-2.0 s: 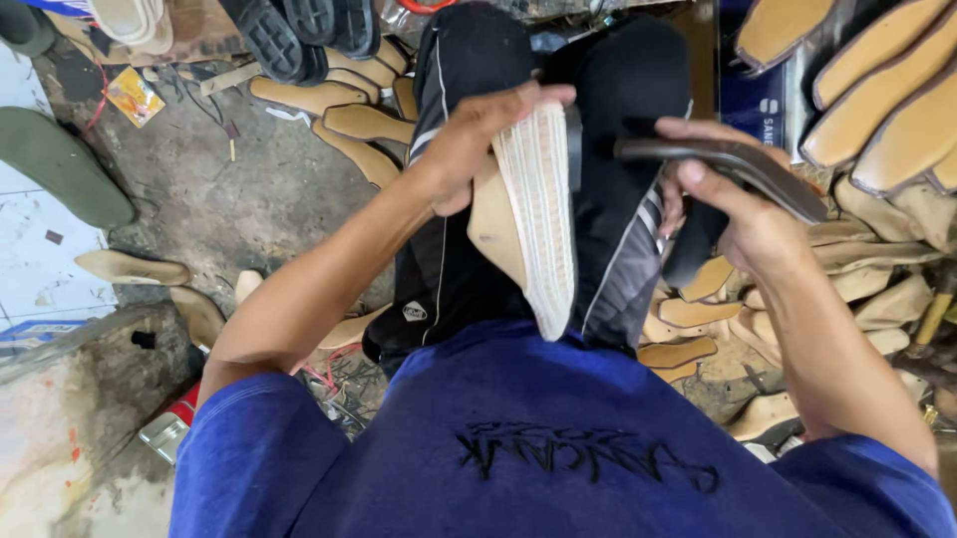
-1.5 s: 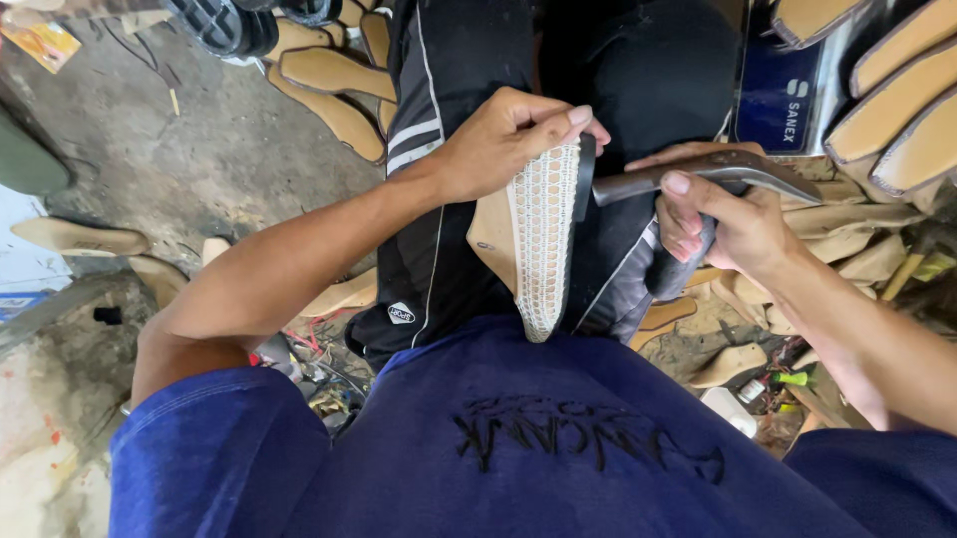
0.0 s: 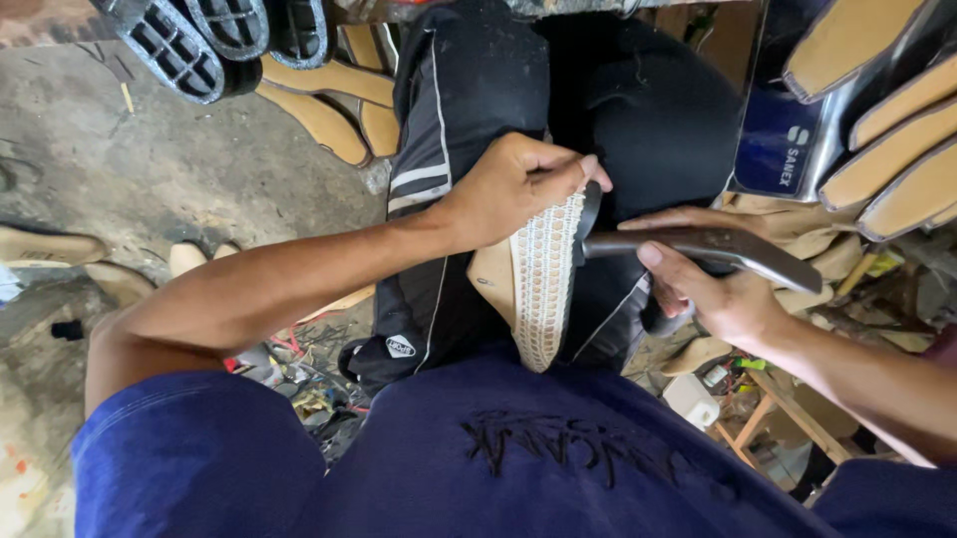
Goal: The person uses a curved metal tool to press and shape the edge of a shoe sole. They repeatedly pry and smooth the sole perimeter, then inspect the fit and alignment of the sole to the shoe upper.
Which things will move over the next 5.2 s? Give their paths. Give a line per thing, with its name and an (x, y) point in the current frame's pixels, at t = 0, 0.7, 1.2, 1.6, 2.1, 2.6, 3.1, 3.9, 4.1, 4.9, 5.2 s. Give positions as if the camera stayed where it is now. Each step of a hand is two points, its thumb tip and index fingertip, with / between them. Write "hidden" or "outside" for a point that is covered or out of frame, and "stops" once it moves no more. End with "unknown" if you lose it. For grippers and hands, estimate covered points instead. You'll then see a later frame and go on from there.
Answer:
white woven shoe with black sole on a last: (541, 266) (537, 267) (530, 269) (533, 285) (536, 296) (529, 295) (533, 289) (589, 380) (645, 448) (678, 300) (742, 257)
curved metal cobbler's hammer with black handle: (700, 254) (688, 284) (675, 306) (705, 313) (707, 268) (704, 271) (691, 266) (787, 519) outside (806, 497) (886, 476)
left hand: (585, 170)/(600, 191) (581, 167)/(596, 183) (573, 157)/(589, 174) (583, 185)/(606, 195) (587, 221)/(613, 222) (570, 211)/(604, 207) (563, 230)/(600, 214) (592, 340)/(650, 316) (666, 420)/(727, 420) (777, 220)/(788, 200) (952, 145)/(924, 122)
right hand: (645, 253)/(628, 232) (634, 265)/(620, 243) (631, 271)/(613, 244) (647, 278)/(625, 245) (658, 259)/(635, 227) (653, 262)/(630, 233) (659, 266)/(631, 232) (727, 326)/(683, 289) (747, 342)/(708, 301) (794, 294)/(746, 244) (864, 262)/(793, 215)

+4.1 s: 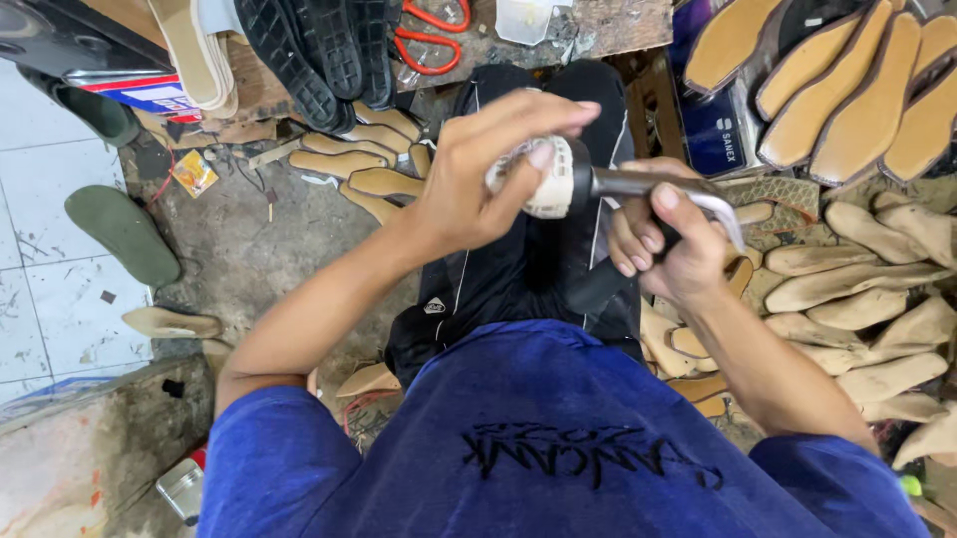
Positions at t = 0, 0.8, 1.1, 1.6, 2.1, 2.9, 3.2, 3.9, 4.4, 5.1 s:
white woven shoe with black sole on a last: (547, 178) (573, 121) (604, 86) (618, 76) (593, 154) (519, 234) (516, 235) (517, 238) (528, 247) (564, 152)
curved metal cobbler's hammer with black handle: (661, 209) (663, 188) (694, 152) (709, 140) (719, 152) (653, 190) (646, 189) (646, 179) (646, 293) (583, 334)
left hand: (546, 138)/(577, 119) (584, 30)/(596, 30) outside outside (621, 81)/(608, 93) (546, 160)/(562, 182) (547, 167)/(558, 187) (547, 166)/(556, 182) (524, 195)/(546, 176) (581, 195)/(576, 106)
right hand: (672, 193)/(632, 171) (695, 152)/(650, 131) (729, 112)/(672, 103) (749, 105)/(697, 97) (751, 121)/(689, 111) (623, 180)/(598, 194) (614, 182)/(590, 196) (605, 169)/(647, 193) (602, 289)/(589, 253) (521, 211)/(559, 137)

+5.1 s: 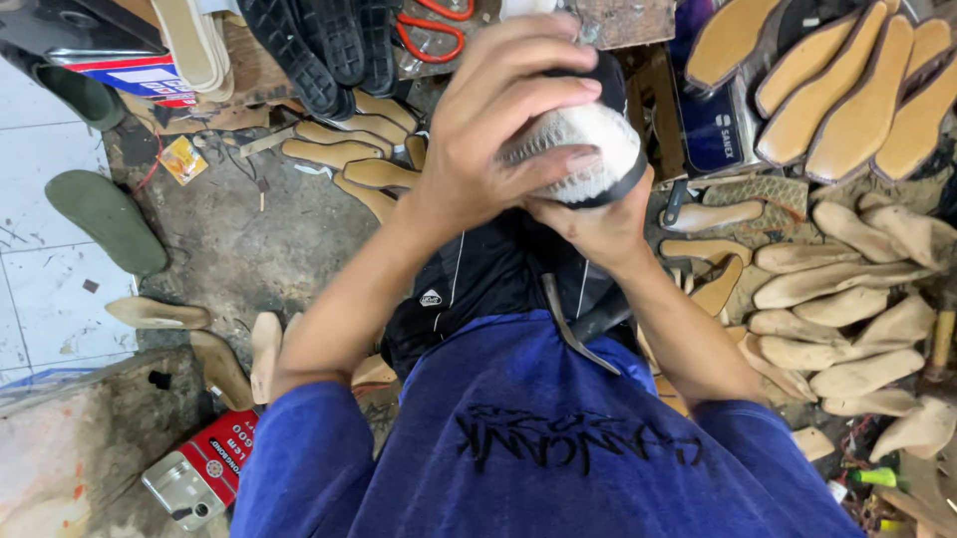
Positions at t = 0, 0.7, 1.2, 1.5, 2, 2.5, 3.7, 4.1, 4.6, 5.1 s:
white woven shoe with black sole on a last: (576, 142) (540, 153) (517, 162) (477, 151) (372, 152) (429, 106) (569, 142) (565, 137) (575, 137) (603, 134)
left hand: (596, 182)/(596, 93) (585, 204)/(486, 77) (559, 226)/(446, 108) (512, 221)/(407, 111) (255, 186)/(295, 134) (478, 161)/(391, 48) (463, 180)/(407, 107) (466, 181)/(412, 110) (479, 181)/(419, 105) (519, 180)/(463, 101)
right hand: (528, 201)/(568, 128) (501, 179)/(573, 122) (479, 178)/(548, 124) (462, 183)/(504, 118) (443, 183)/(434, 103) (478, 195)/(474, 97) (712, 142)/(662, 97) (708, 139)/(658, 104) (708, 147)/(666, 102) (729, 145)/(676, 102)

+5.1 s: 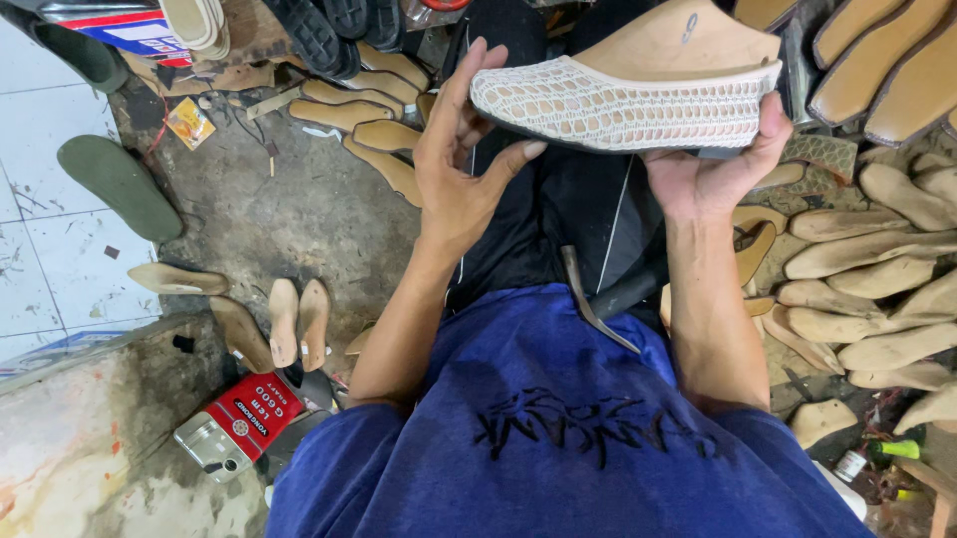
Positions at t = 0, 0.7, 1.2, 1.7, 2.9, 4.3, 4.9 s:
white woven shoe with black sole on a last: (636, 93) (563, 102) (563, 113) (592, 145) (578, 69) (569, 57) (565, 40)
curved metal cobbler's hammer with black handle: (601, 303) (601, 303) (601, 303) (601, 303) (776, 153) (703, 114) (648, 2)
left hand: (540, 148)/(478, 56) (594, 131)/(556, 63) (624, 146)/(628, 71) (538, 113)/(555, 74) (506, 53)/outside (527, 52)/(486, 18) (524, 25)/outside
right hand: (782, 105)/(721, 54) (619, 122)/(600, 109) (559, 164)/(657, 49) (607, 170)/(639, 53) (712, 146)/(737, 127) (632, 105)/(617, 74) (550, 32)/(587, 11)

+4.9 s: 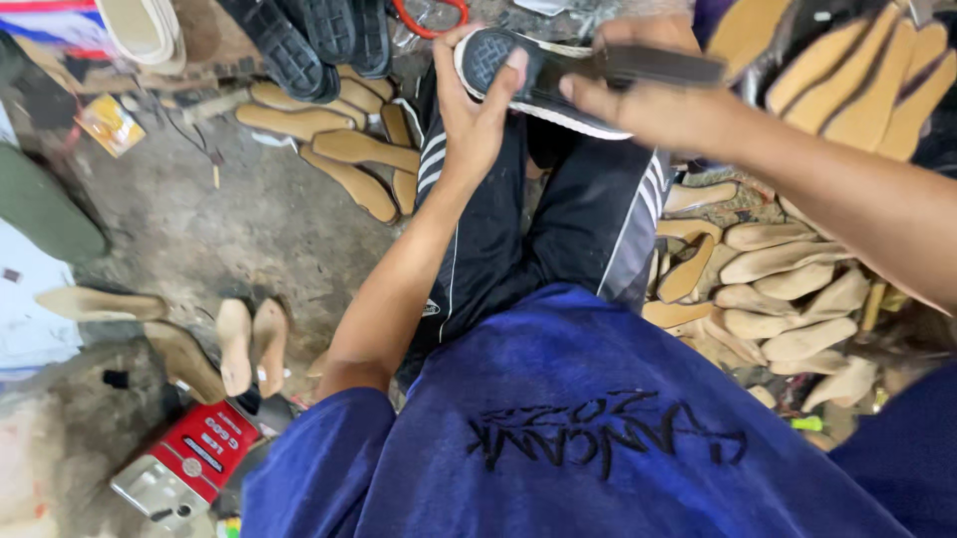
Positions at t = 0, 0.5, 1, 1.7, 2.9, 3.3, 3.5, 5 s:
white woven shoe with black sole on a last: (553, 82) (569, 80) (564, 90) (553, 88) (568, 89) (572, 88) (566, 108) hidden
curved metal cobbler's hammer with black handle: (643, 67) (622, 136) (696, 124) (750, 168) (593, 118) (559, 133) (583, 250) (598, 313)
left hand: (513, 65)/(479, 30) (499, 51)/(468, 21) (494, 59)/(467, 30) (483, 61)/(460, 34) (446, 55)/(462, 25) (420, 45)/(473, 18) (456, 90)/(470, 56) unknown
right hand: (552, 86)/(585, 67) (583, 144)/(587, 115) (646, 156)/(643, 154) (687, 181)/(666, 183) (553, 150)/(554, 121) (529, 155)/(540, 127) (600, 244)/(597, 220) (597, 157)/(581, 167)

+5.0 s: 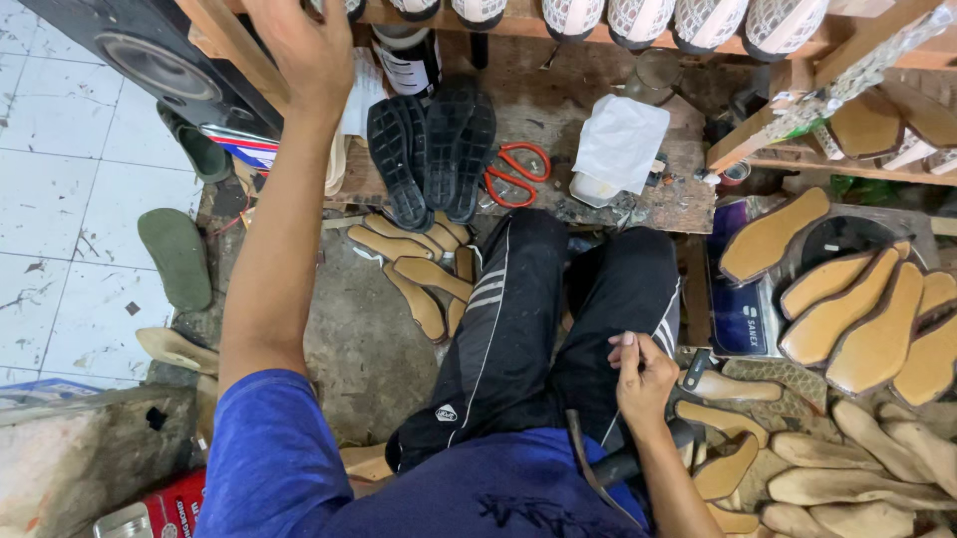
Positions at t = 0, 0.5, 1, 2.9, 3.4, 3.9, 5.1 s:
right hand: (629, 333)/(615, 339) (633, 341)/(619, 348) (620, 351)/(608, 357) unknown

